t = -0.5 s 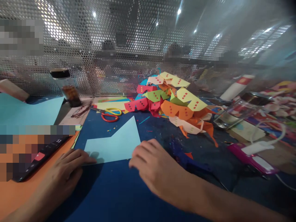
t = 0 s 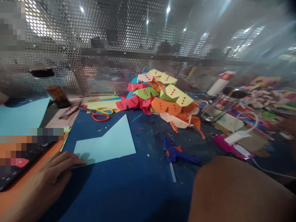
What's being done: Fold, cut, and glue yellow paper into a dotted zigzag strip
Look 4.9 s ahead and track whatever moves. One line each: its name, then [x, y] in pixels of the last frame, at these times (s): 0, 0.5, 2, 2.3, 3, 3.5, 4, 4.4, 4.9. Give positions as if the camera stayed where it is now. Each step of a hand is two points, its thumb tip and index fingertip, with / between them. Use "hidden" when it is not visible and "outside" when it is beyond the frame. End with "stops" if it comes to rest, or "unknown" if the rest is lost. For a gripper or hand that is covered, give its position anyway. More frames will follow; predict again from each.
light blue folded paper sheet: [110, 145] [110, 145] [106, 152] [105, 152] [106, 152] [107, 152] [107, 152] [108, 146] [107, 150]
left hand: [70, 167]/[81, 164] [72, 162]/[81, 160] [116, 137]/[117, 130] [116, 138]/[118, 131] [117, 138]/[118, 132] [119, 138]/[120, 128] [123, 130]/[122, 129] [118, 120]/[111, 122] [88, 130]/[85, 133]

